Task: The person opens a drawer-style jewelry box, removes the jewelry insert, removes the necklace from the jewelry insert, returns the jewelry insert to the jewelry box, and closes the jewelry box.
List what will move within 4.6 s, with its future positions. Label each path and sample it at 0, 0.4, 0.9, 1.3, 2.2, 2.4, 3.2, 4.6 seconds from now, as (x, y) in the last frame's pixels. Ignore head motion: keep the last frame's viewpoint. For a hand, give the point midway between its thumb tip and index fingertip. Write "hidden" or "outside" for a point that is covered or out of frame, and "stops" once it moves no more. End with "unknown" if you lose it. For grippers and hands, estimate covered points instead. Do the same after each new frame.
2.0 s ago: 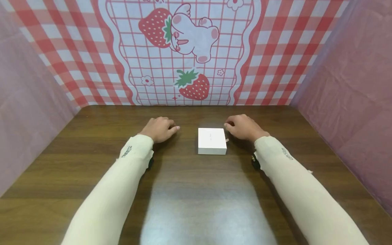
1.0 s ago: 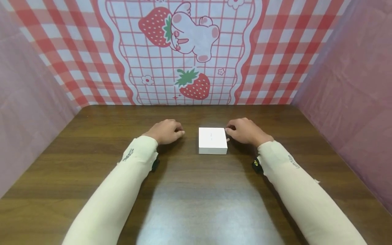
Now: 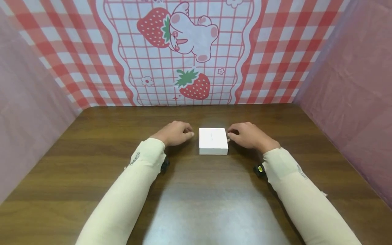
left hand: (197, 132) (201, 129) (205, 129) (209, 131) (210, 133) (211, 134) (212, 141) (211, 139)

